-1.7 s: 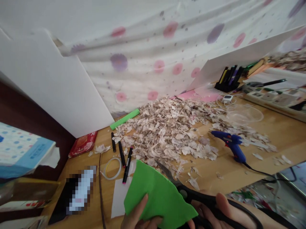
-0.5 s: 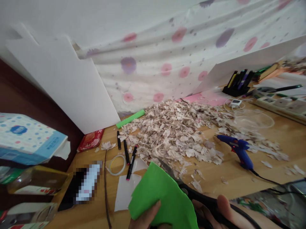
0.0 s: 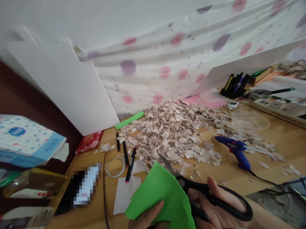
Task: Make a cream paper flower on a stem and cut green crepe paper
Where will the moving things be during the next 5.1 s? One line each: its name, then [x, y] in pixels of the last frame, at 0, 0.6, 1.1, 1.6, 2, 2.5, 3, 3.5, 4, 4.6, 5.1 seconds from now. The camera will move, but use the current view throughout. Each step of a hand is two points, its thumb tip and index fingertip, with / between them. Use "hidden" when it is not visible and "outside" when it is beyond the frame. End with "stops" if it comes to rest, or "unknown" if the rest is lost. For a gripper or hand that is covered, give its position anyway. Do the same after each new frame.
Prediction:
green crepe paper sheet: hidden [160, 191] [171, 195] [174, 203] [172, 203] [170, 191] [171, 194] [173, 205] [176, 204] stops
black-handled scissors: [196, 186] [197, 162] [191, 170] [193, 165] [193, 166] [194, 167] [196, 165] [201, 168] [201, 169] [198, 166] [199, 168]
right hand: [207, 177]/[193, 215] [191, 172]/[187, 163] [181, 191]/[181, 173] [185, 188]/[184, 168] [184, 173]/[182, 167] [181, 181]/[186, 172] [184, 178]/[185, 167] [192, 186]/[191, 171] [191, 184]/[189, 170] [191, 181]/[188, 169] [190, 171]/[187, 168]

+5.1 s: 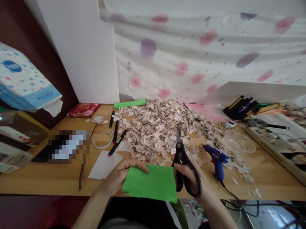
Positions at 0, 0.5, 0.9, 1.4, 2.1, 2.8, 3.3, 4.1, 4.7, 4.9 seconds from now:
green crepe paper sheet: [151, 183] [151, 183] [153, 181] [150, 182] [150, 183] [146, 209] [150, 202] [111, 196] [111, 199] [115, 196]
black-handled scissors: [183, 161] [179, 161] [182, 160] [177, 161] [174, 163] [163, 177] [157, 175] [136, 166] [131, 171] [138, 167]
left hand: [143, 173]/[146, 172] [142, 171]/[147, 172] [131, 152]/[144, 159] [142, 170]/[144, 165] [143, 177]/[143, 173] [153, 191]/[150, 197] [143, 200]/[143, 196] [99, 181]/[103, 190] [99, 180]/[102, 191] [103, 172]/[102, 184]
right hand: [174, 160]/[171, 159] [166, 166]/[170, 162] [169, 164]/[172, 160] [165, 165]/[169, 163] [163, 170]/[166, 164] [150, 191]/[155, 172] [148, 195]/[151, 177] [128, 194]/[133, 171] [128, 195]/[129, 179] [130, 189]/[135, 174]

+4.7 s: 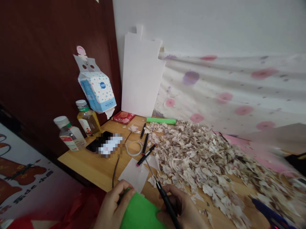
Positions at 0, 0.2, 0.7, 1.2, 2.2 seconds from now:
green crepe paper sheet: [141, 213] [147, 211] [174, 224] outside [175, 206]
black-handled scissors: [162, 192] [171, 190] [194, 198] [196, 205] [193, 192]
left hand: [135, 187]/[134, 200] [140, 181]/[135, 193] [169, 192]/[165, 202] [181, 201]/[173, 207] [170, 180]/[160, 170]
right hand: [158, 218]/[159, 200] [163, 212]/[167, 197] [180, 213]/[186, 199] [182, 220]/[186, 201] [180, 198]/[183, 192]

